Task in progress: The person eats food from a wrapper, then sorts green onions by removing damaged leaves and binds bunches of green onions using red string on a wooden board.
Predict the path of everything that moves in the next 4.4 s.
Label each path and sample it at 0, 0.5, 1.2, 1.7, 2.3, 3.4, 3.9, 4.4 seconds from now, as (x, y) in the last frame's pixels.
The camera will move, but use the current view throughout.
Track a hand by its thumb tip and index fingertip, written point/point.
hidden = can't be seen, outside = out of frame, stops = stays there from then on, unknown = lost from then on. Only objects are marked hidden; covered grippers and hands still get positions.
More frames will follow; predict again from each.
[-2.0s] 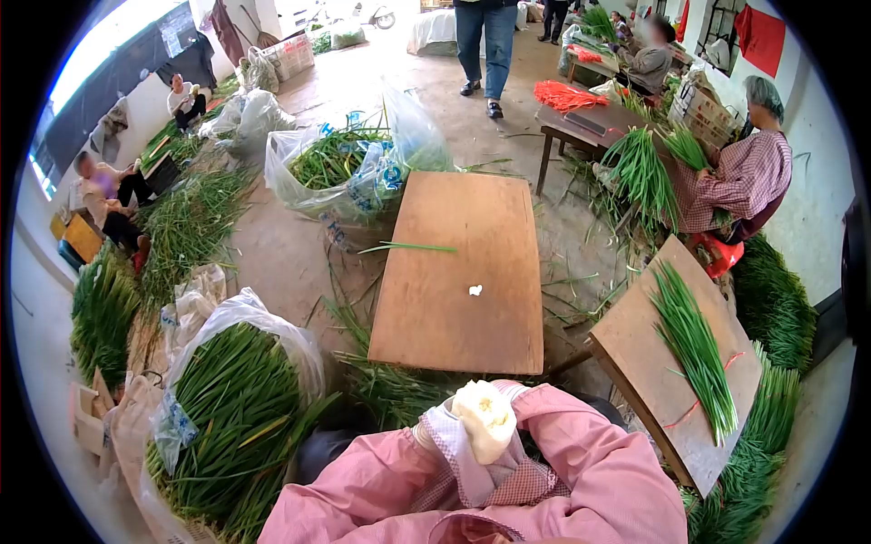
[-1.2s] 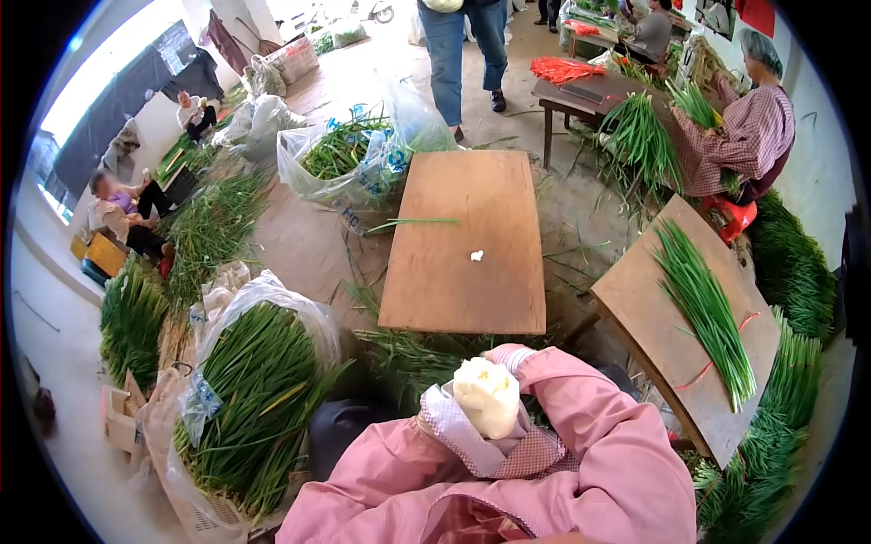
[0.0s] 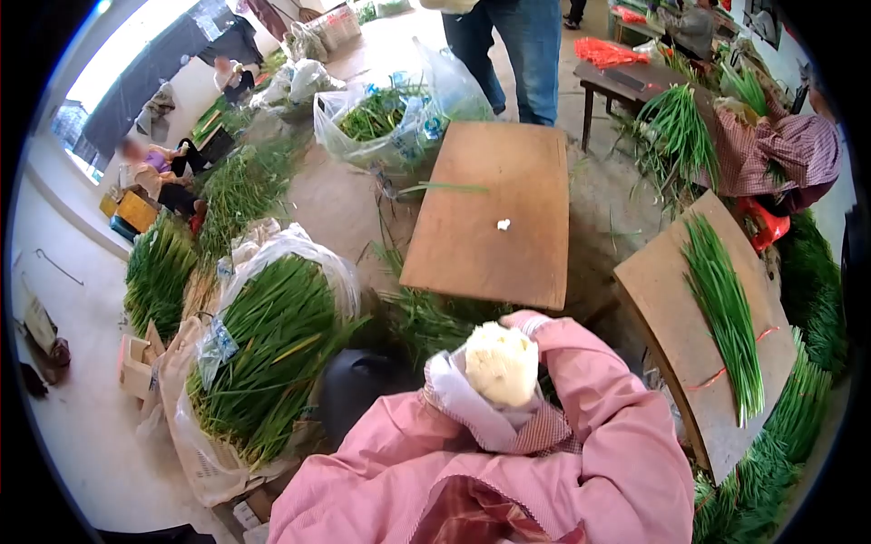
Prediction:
partly eaten steamed bun: (501, 363) (512, 351) (513, 383) (511, 399) (515, 405) (512, 397) (514, 355) (516, 198)
left hand: (523, 387)/(527, 359) (508, 407)/(509, 371) (531, 423)/(526, 362) (546, 427)/(541, 386) (537, 427)/(533, 384) (535, 437)/(534, 373) (495, 336)/(521, 328) (497, 206)/(519, 202)
right hand: (504, 332)/(504, 331) (508, 360)/(511, 351) (503, 358)/(509, 334) (467, 375)/(468, 371) (477, 385)/(479, 376) (476, 384)/(485, 379) (489, 329)/(484, 322) (485, 218)/(502, 204)

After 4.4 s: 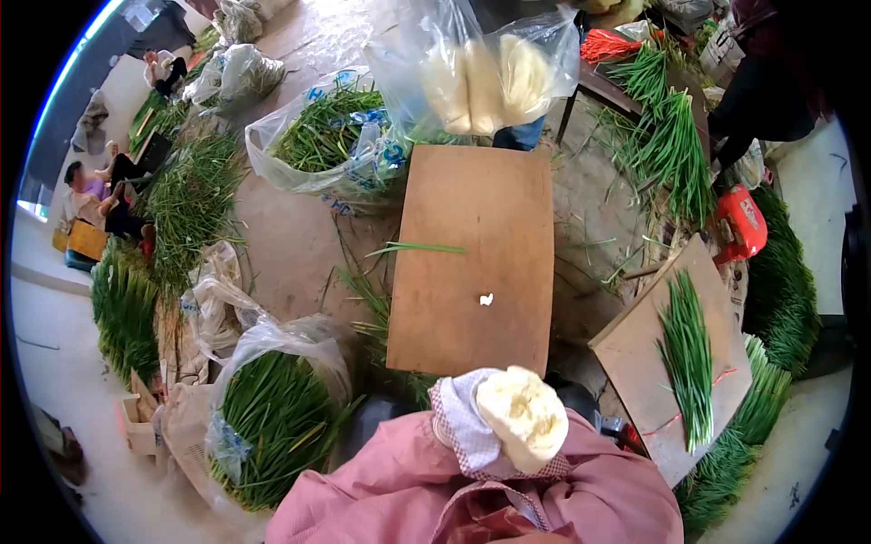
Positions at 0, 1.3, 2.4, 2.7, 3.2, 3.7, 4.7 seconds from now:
partly eaten steamed bun: (524, 416) outside outside outside outside hidden hidden
left hand: (500, 390)/(522, 387) (675, 49)/(682, 54) outside (608, 1)/(631, 13) outside (544, 188)/(564, 183) (449, 458)/(457, 451)
right hand: (490, 414)/(503, 378) (674, 388)/(667, 389) (706, 358)/(697, 357) (703, 353)/(693, 352) (694, 346)/(683, 348) (650, 350)/(642, 348) (491, 406)/(497, 401)

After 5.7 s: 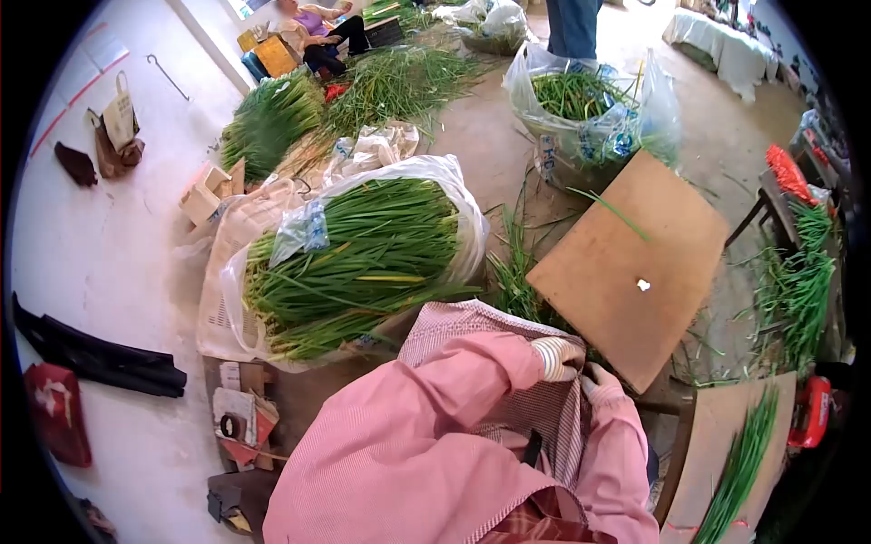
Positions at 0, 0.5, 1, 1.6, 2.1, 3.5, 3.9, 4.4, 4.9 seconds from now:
loose green leaf: (612, 209) (612, 209) (612, 209) (619, 216) (573, 320) hidden hidden hidden hidden
left hand: (571, 373)/(579, 366) (535, 459)/(549, 454) (514, 465)/(528, 461) (570, 318)/(576, 308) (565, 293)/(569, 282) (659, 445)/(665, 443) (755, 416)/(758, 413) (756, 421)/(759, 415) (776, 402)/(781, 399)
right hand: (581, 378)/(583, 363) (542, 386)/(548, 374) (558, 412)/(571, 394) (629, 257)/(651, 229) (611, 336)/(617, 330) (693, 541)/(728, 531) stops

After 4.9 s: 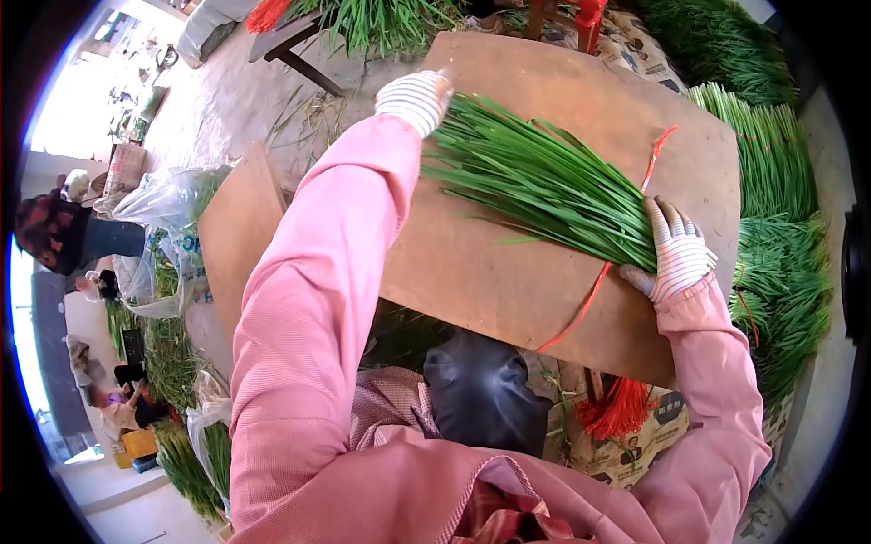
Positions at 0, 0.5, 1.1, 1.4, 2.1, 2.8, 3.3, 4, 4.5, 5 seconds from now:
single green onion stalk: hidden hidden hidden hidden hidden hidden hidden (410, 49) (469, 155) (319, 334)
left hand: (440, 90)/(446, 74) (457, 104)/(467, 98) (375, 106)/(370, 99) (445, 82)/(449, 62) (433, 80)/(428, 72) (518, 108)/(514, 97) (571, 171)/(572, 153) (357, 70)/(354, 51) (345, 228)/(344, 196) (275, 394)/(276, 378)
right hand: (632, 273)/(652, 201) (633, 272)/(651, 200) (633, 272)/(651, 203) (632, 270)/(651, 200) (632, 270)/(651, 200) (634, 268)/(658, 205) (636, 268)/(658, 207) (635, 274)/(656, 207) (470, 260)/(492, 167) (321, 405)/(315, 390)

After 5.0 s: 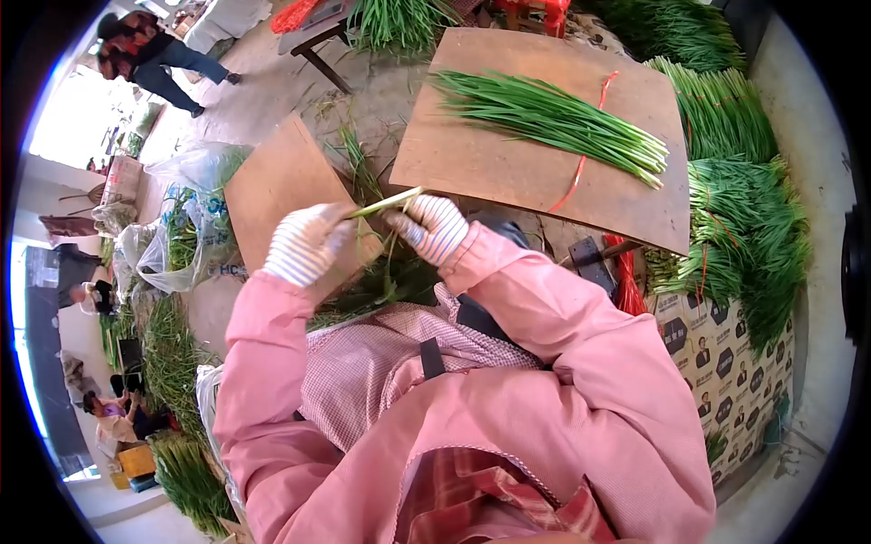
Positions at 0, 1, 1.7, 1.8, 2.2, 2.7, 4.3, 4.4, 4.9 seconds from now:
single green onion stalk: (373, 208) (544, 150) hidden hidden hidden hidden hidden hidden hidden
bunch of untrimmed green onions: hidden hidden hidden hidden (301, 494) (319, 510) (280, 526) (261, 517) (250, 465)
left hand: (344, 225)/(348, 210) (378, 199)/(379, 165) (338, 428)/(329, 412) (350, 444)/(340, 430) (341, 484)/(332, 478) (343, 512)/(340, 513) (283, 538)/(269, 528) (270, 529)/(256, 520) (293, 490)/(271, 500)
right hand: (389, 223)/(382, 217) (644, 155)/(646, 145) (397, 228)/(381, 214) (351, 271)/(336, 263) (293, 409)/(278, 406) (324, 510)/(301, 518) outside/(260, 538) outside/(247, 531) (218, 475)/(209, 464)

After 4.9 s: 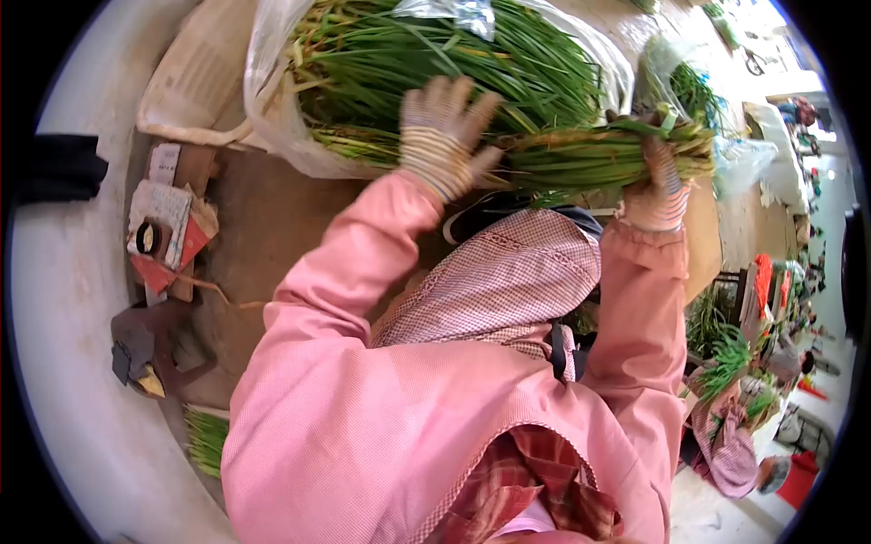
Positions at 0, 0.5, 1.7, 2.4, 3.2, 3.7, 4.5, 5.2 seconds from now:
bunch of untrimmed green onions: (599, 155) (792, 290) (685, 247) (703, 255) (702, 266) (710, 266) (711, 347) (736, 341)
left hand: (490, 158)/(489, 104) (524, 172)/(528, 145) (622, 315)/(631, 295) (645, 316)/(653, 300) (649, 295)/(658, 290) (662, 298)/(666, 295) (657, 301)/(681, 299) (690, 284)/(690, 269)
right hand: (662, 139)/(664, 120) (836, 348)/(835, 338) (680, 340)/(681, 327) (620, 326)/(623, 315) (679, 341)/(686, 335) (690, 419)/(688, 412) (733, 390)/(734, 353) (754, 347)/(753, 335)

